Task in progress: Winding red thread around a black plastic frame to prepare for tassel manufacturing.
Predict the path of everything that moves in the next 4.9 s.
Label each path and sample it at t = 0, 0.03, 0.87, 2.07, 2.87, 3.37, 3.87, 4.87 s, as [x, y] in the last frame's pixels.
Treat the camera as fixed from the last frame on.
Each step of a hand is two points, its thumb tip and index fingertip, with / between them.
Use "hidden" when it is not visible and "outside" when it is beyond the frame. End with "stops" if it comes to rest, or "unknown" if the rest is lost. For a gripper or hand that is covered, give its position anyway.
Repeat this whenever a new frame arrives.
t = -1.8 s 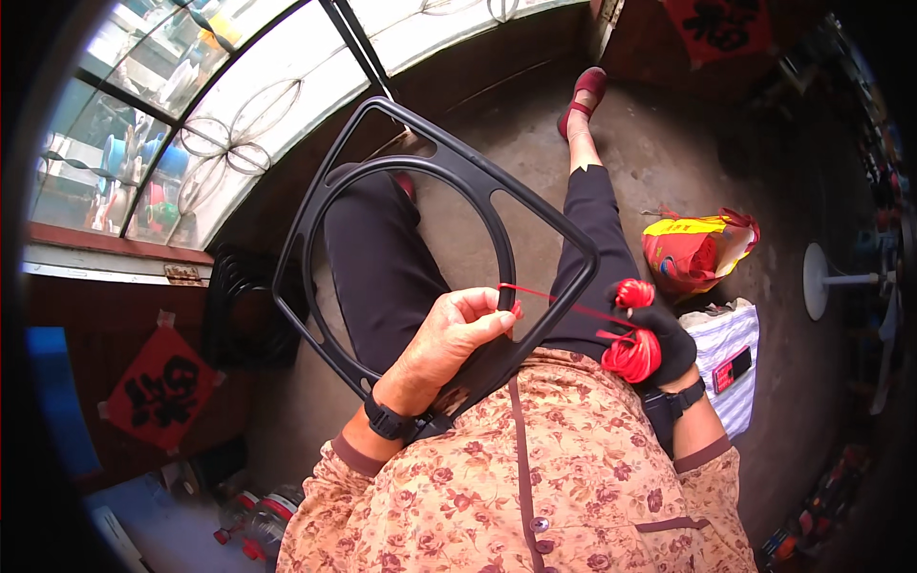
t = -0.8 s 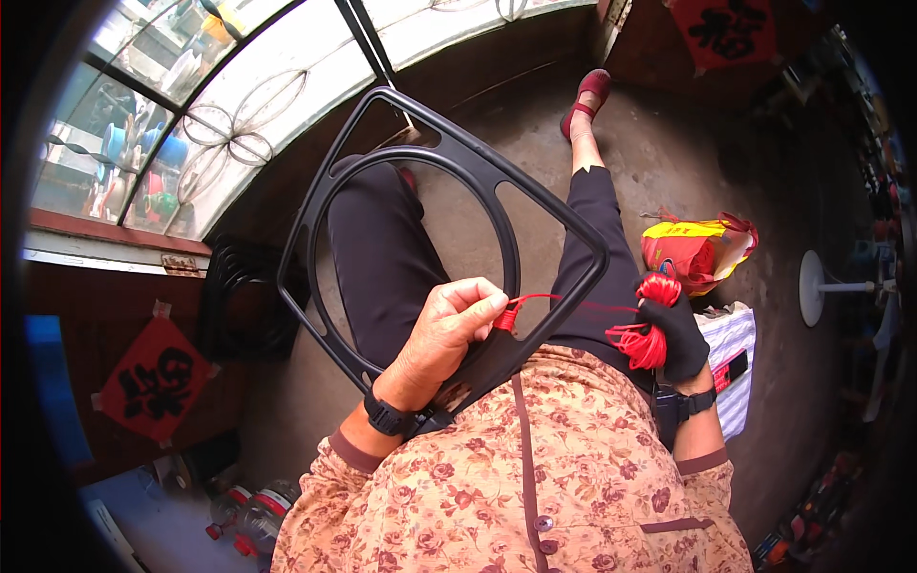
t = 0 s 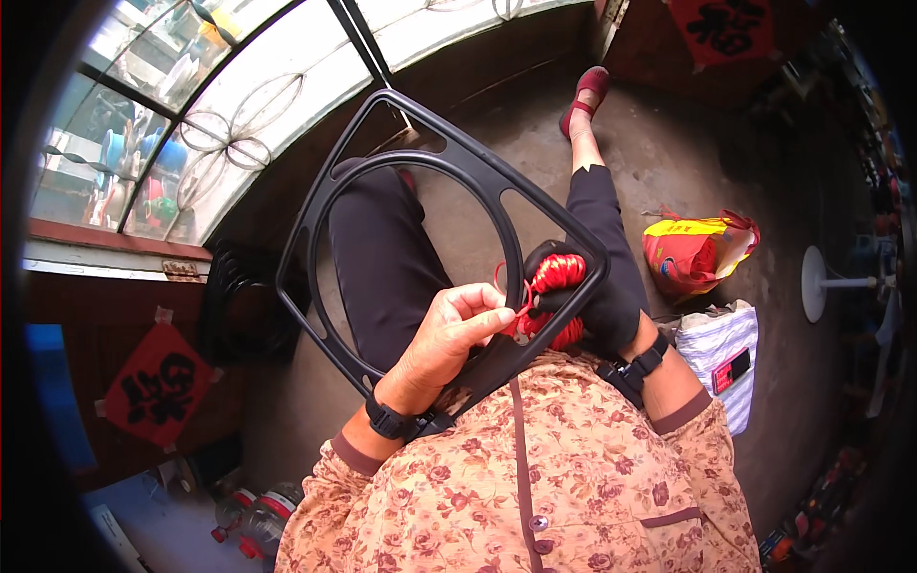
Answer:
red thread bundle: [555, 298] [554, 300] [635, 293] [656, 310] [662, 307] [526, 259] [536, 297] [678, 322]
left hand: [510, 311]/[510, 315] [510, 311]/[510, 315] [514, 302]/[516, 310] [518, 313]/[516, 323] [516, 304]/[517, 318] [534, 324]/[532, 330] [523, 329]/[534, 327] [508, 306]/[508, 287]
right hand: [540, 302]/[532, 285] [539, 304]/[531, 288] [620, 290]/[622, 276] [676, 262]/[661, 260] [685, 263]/[669, 264] [570, 226]/[543, 212] [540, 228]/[489, 239] [708, 280]/[674, 297]

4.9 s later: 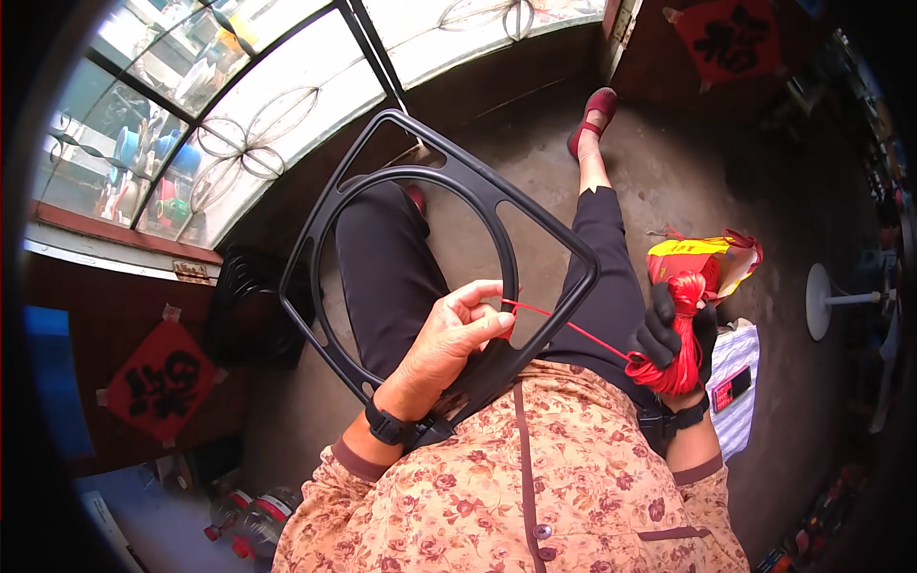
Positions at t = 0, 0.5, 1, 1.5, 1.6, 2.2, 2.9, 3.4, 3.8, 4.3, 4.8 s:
black plastic frame: [426, 275] [429, 274] [427, 275] [431, 276] [433, 274] [459, 274] [444, 270] [414, 278] [423, 275] stops
red thread bundle: [676, 338] [639, 309] [657, 314] [681, 304] [684, 289] [507, 268] [563, 314] [690, 293] [626, 302] [561, 321] [573, 333]
left hand: [511, 319]/[511, 301] [493, 300]/[498, 316] [501, 310]/[504, 325] [515, 320]/[514, 330] [511, 323]/[508, 333] [540, 335]/[546, 342] [527, 333]/[533, 340] [493, 309]/[500, 316] [508, 310]/[510, 318] [513, 309]/[514, 300] [511, 310]/[511, 306]
right hand: [707, 297]/[672, 313] [668, 269]/[632, 262] [684, 268]/[653, 265] [710, 276]/[693, 277] [698, 275]/[688, 274] [550, 254]/[544, 233] [562, 294]/[516, 268] [719, 267]/[704, 255] [623, 308]/[615, 280] [548, 314]/[543, 305] [557, 334]/[552, 321]

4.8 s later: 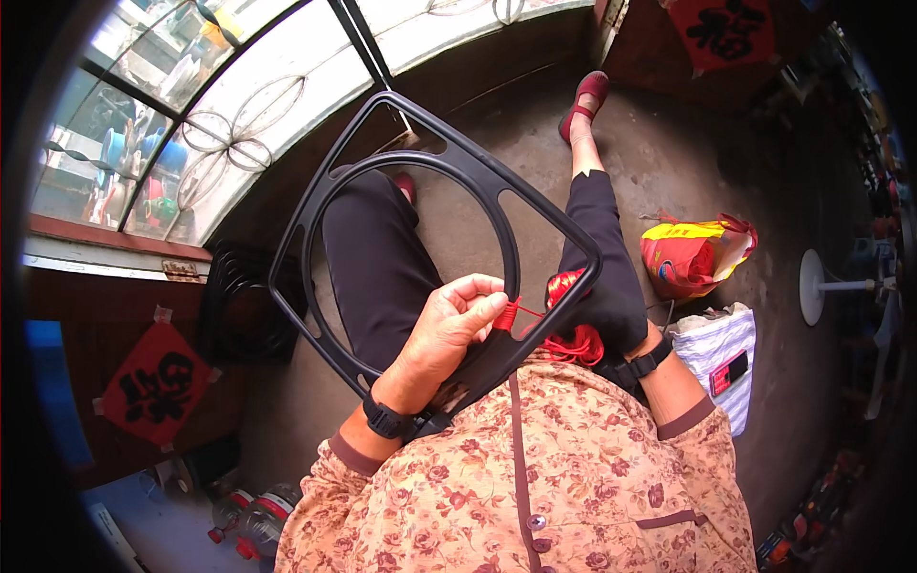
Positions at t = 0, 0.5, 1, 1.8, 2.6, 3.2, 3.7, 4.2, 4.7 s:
black plastic frame: [421, 264] [438, 261] [433, 263] [422, 264] [422, 260] [446, 258] [438, 260] [424, 261] [427, 262]
red thread bundle: [570, 321] [509, 240] [552, 300] [674, 308] [616, 293] [490, 266] [557, 290] [615, 293] [608, 308]
left hand: [508, 299]/[507, 295] [533, 315]/[537, 323] [523, 317]/[535, 320] [516, 300]/[520, 299] [505, 303]/[503, 311] [534, 316]/[542, 306] [520, 319]/[529, 301] [505, 306]/[513, 311] [505, 300]/[509, 309]
right hand: [555, 322]/[549, 309] [535, 237]/[525, 209] [554, 279]/[491, 240] [681, 276]/[664, 272] [599, 265]/[597, 262] [526, 245]/[501, 222] [584, 229]/[482, 231] [628, 260]/[611, 251] [595, 288]/[592, 280]

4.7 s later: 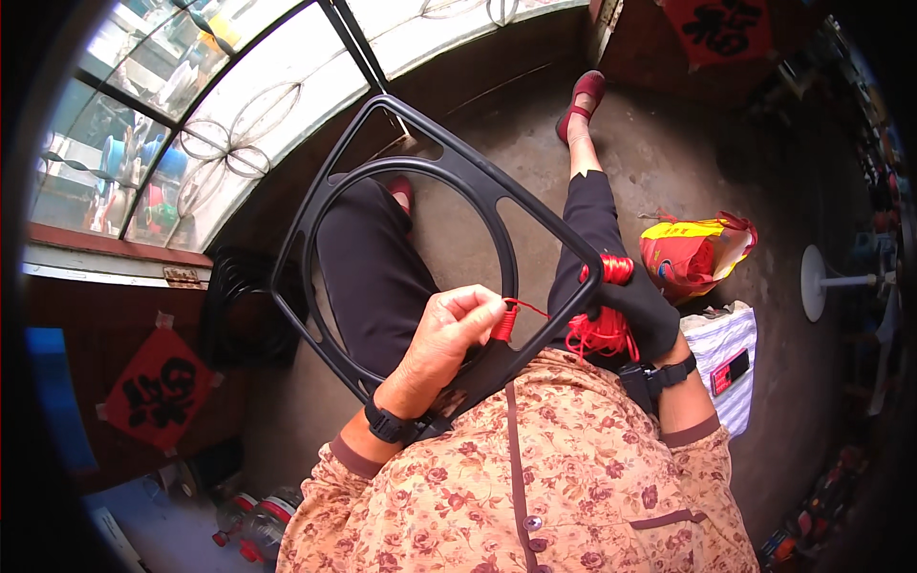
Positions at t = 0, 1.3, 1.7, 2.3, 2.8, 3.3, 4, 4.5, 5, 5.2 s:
black plastic frame: [423, 266] [417, 264] [436, 259] [146, 275] [180, 291] [434, 263] [431, 273] [414, 273] stops
red thread bundle: [605, 309] [574, 297] [500, 268] [497, 270] [578, 255] [496, 243] [547, 306] [634, 269] [759, 318] [748, 316]
left hand: [501, 303]/[504, 312] [507, 304]/[509, 312] [516, 314]/[522, 321] [92, 309]/[119, 311] [132, 258]/[155, 256] [527, 315]/[531, 323] [520, 323]/[529, 326] [499, 305]/[505, 313] [497, 299]/[503, 282] [497, 302]/[497, 300]
right hand: [591, 290]/[588, 281] [576, 257]/[559, 258] [512, 249]/[497, 240] [501, 329]/[495, 320] [602, 252]/[598, 233] [534, 226]/[531, 214] [558, 253]/[476, 249] [673, 240]/[638, 230] [776, 290]/[770, 293] [769, 291]/[760, 276]

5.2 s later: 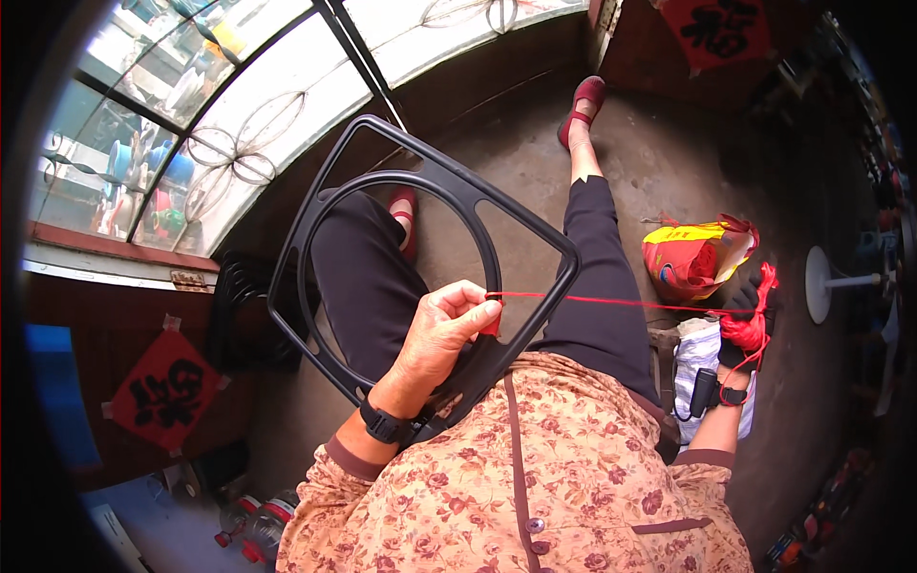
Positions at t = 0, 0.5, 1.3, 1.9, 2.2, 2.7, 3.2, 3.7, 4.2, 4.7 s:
black plastic frame: [411, 278] [415, 275] [428, 271] [430, 273] [434, 272] [442, 271] [438, 272] [463, 267] [512, 269] [448, 269]
red thread bundle: [749, 318] [627, 261] [532, 296] [544, 306] [530, 293] [528, 293] [526, 275] [544, 235] [537, 239] [687, 282]
left hand: [494, 305]/[495, 303] [493, 303]/[494, 314] [508, 316]/[518, 312] [513, 316]/[527, 314] [506, 314]/[518, 309] [507, 308]/[523, 300] [504, 301]/[520, 296] [520, 312]/[535, 317] [561, 331]/[575, 343] [521, 312]/[533, 316]
right hand: [770, 293]/[761, 277] [630, 249]/[627, 232] [553, 265]/[474, 235] [550, 293]/[535, 272] [559, 274]/[529, 251] [546, 260]/[515, 249] [523, 254]/[502, 245] [541, 220]/[522, 224] [555, 243]/[531, 248] [708, 246]/[698, 251]

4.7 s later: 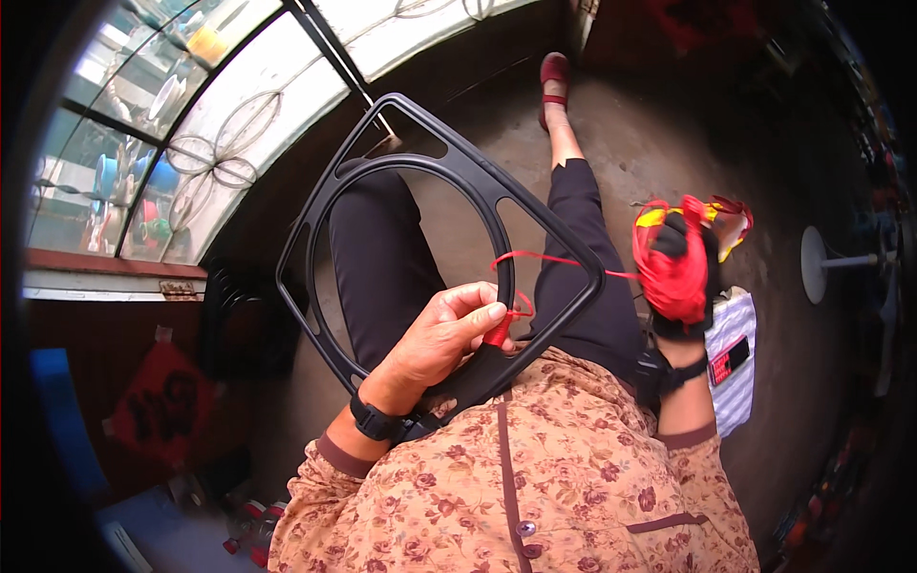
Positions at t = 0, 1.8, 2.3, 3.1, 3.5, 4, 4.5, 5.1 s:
black plastic frame: [424, 266] [403, 269] [396, 270] [389, 272] [388, 274] [386, 275] [394, 271] [358, 277]
red thread bundle: [678, 266] [551, 253] [529, 294] [585, 332] [552, 328] [584, 314] [568, 305] [508, 255]
left hand: [502, 307]/[515, 311] [478, 310]/[471, 308] [484, 311]/[480, 309] [482, 295]/[490, 310] [481, 297]/[485, 312] [469, 303]/[480, 305] [471, 323]/[471, 332] [460, 277]/[457, 228]
right hand: [698, 229]/[688, 235] [538, 242]/[522, 227] [509, 309]/[517, 304] [554, 352]/[552, 328] [525, 348]/[508, 308] [554, 307]/[560, 313] [535, 301]/[546, 303] [478, 266]/[498, 263]

